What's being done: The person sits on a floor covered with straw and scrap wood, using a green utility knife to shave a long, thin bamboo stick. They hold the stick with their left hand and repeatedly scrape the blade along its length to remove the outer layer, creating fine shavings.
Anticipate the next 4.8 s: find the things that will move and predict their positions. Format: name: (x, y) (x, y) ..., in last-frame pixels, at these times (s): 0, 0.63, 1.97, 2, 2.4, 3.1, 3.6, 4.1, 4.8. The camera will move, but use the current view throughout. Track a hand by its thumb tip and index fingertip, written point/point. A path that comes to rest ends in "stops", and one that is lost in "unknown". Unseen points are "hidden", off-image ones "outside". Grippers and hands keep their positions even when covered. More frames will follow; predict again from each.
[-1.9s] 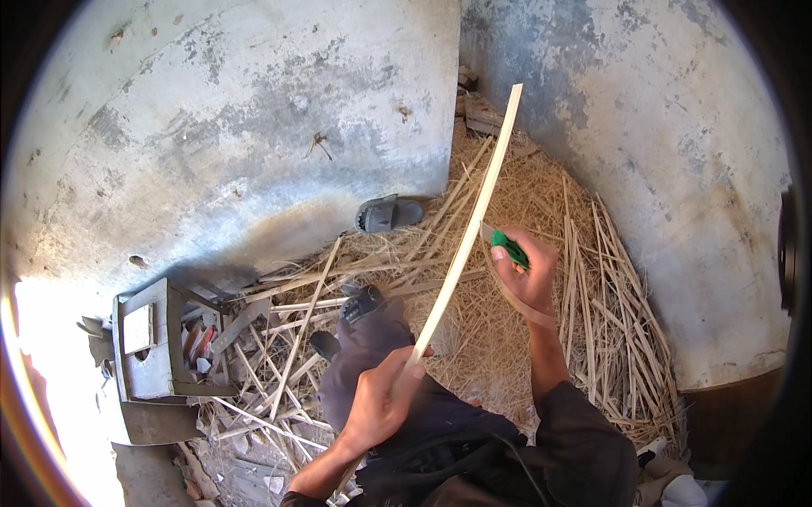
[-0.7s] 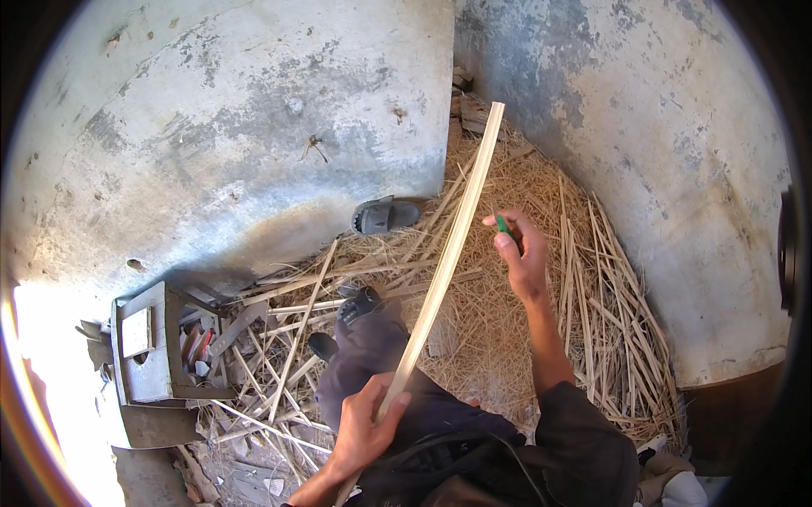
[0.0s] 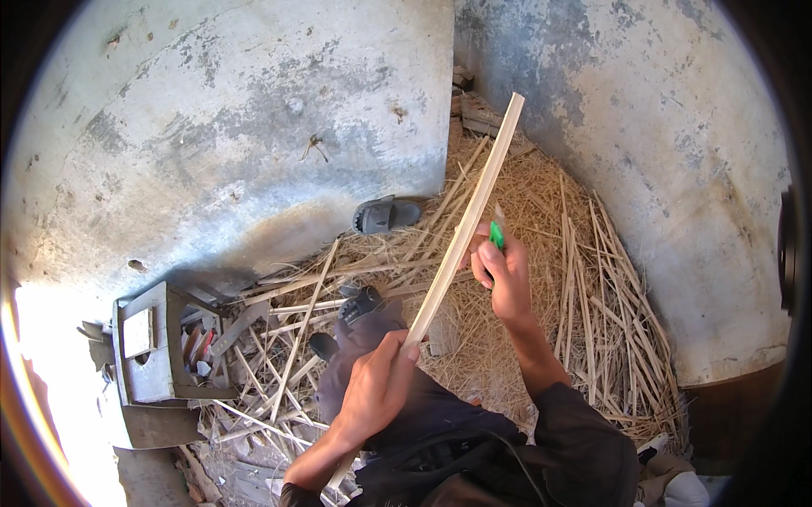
long pale bamboo strip: (450, 262) (443, 242) (444, 284) (444, 285) (450, 302) (442, 259) (445, 258) (450, 276) (449, 304)
green utility knife: (497, 234) (450, 297) (500, 230) (501, 227) (522, 182) (458, 295) (455, 307) (491, 258) (531, 183)
left hand: (414, 351)/(416, 338) (411, 340)/(415, 331) (404, 388)/(401, 386) (404, 390)/(401, 387) (405, 403)/(402, 401) (412, 362)/(404, 358) (414, 364)/(409, 361) (414, 383)/(407, 377) (409, 409)/(401, 402)
right hand: (477, 247)/(464, 239) (439, 305)/(448, 285) (489, 234)/(491, 223) (491, 231)/(492, 221) (518, 183)/(512, 183) (448, 302)/(451, 281) (444, 315)/(447, 294) (476, 267)/(476, 250) (530, 184)/(515, 186)

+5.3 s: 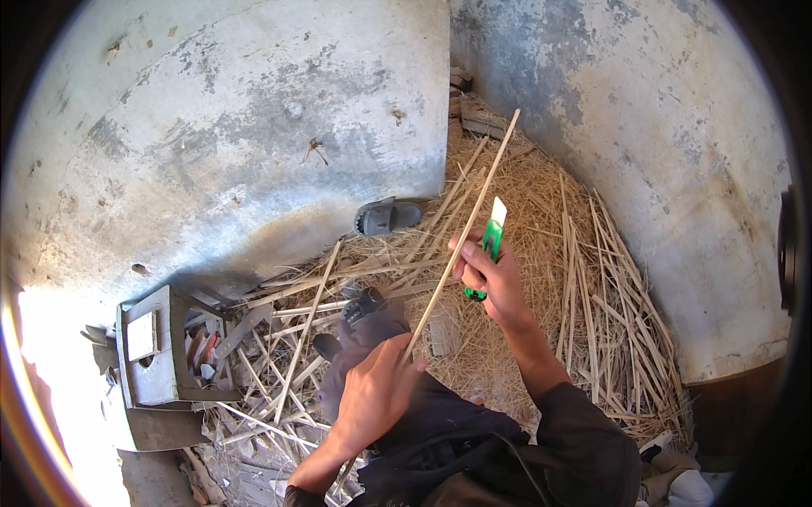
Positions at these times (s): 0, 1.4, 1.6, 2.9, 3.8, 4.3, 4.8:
long pale bamboo strip: (450, 266) (453, 201) (453, 195) (449, 195) (480, 254) (460, 200) (475, 202)
green utility knife: (490, 243) (492, 260) (439, 315) (438, 309) (523, 215) (461, 303) (443, 324)
left hand: (415, 361)/(412, 337) (400, 354)/(405, 346) (397, 344)/(410, 340) (400, 355)/(404, 360) (408, 391)/(408, 395) (401, 355)/(410, 348) (409, 355)/(403, 327)
right hand: (470, 244)/(451, 239) (473, 272)/(461, 256) (428, 329)/(430, 303) (430, 323)/(431, 295) (513, 224)/(508, 216) (448, 316)/(452, 293) (429, 340)/(435, 312)

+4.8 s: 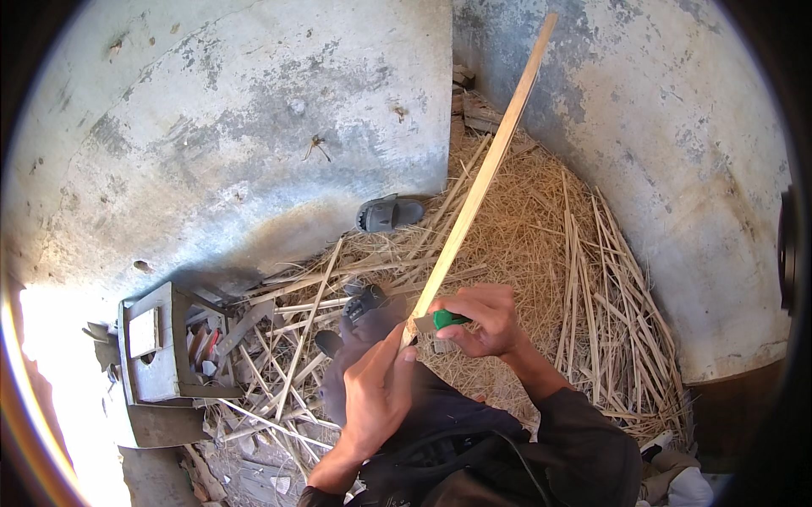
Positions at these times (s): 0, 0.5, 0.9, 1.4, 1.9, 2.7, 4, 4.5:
long pale bamboo strip: (476, 198) (470, 200) (470, 204) (473, 218) (471, 240) (467, 201) (457, 202) (453, 208)
green utility knife: (444, 319) (448, 307) (451, 304) (480, 268) (505, 241) (449, 310) (444, 309) (442, 306)
left hand: (410, 350)/(404, 323) (409, 347)/(403, 324) (408, 349)/(403, 327) (408, 362)/(405, 341) (402, 382)/(399, 364) (396, 351)/(414, 353) (404, 353)/(402, 357) (400, 356)/(397, 361)
right hand: (430, 335)/(436, 307) (434, 323)/(441, 296) (437, 318)/(445, 294) (471, 272)/(474, 258) (491, 248)/(492, 234) (433, 326)/(441, 302) (431, 323)/(440, 299) (430, 317)/(439, 294)

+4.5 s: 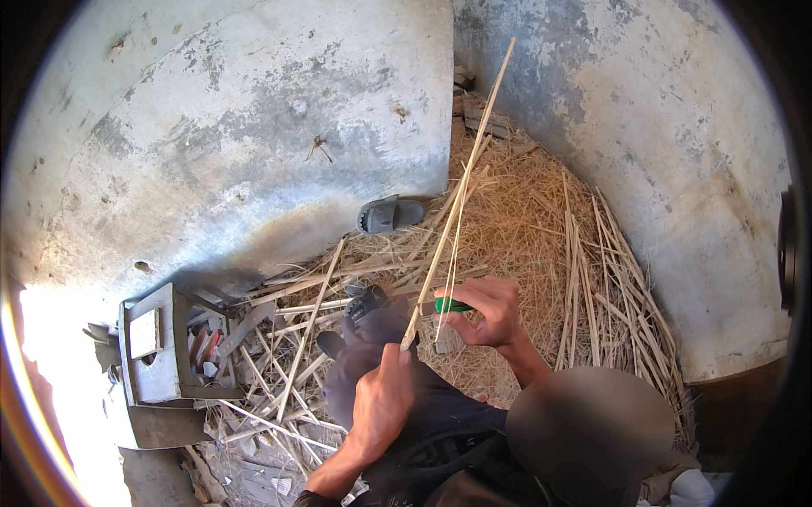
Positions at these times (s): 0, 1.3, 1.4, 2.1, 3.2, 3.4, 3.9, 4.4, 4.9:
long pale bamboo strip: (455, 208) (462, 239) (461, 238) (479, 224) (488, 203) (495, 201) (488, 196) (477, 199) (474, 220)
green utility knife: (445, 305) (492, 239) (491, 238) (510, 226) (481, 288) (461, 315) (456, 317) (452, 311) (493, 257)
left hand: (403, 356)/(401, 361) (404, 381)/(398, 388) (404, 381)/(398, 387) (415, 369)/(410, 371) (424, 344)/(418, 342) (425, 343)/(420, 342) (419, 345)/(412, 343) (415, 346)/(408, 344) (413, 365)/(406, 365)
right hand: (433, 317)/(442, 294) (479, 244)/(483, 232) (478, 242)/(482, 228) (504, 225)/(497, 224) (473, 300)/(464, 278) (448, 330)/(451, 303) (440, 334)/(444, 304) (438, 323)/(445, 299) (475, 265)/(480, 250)

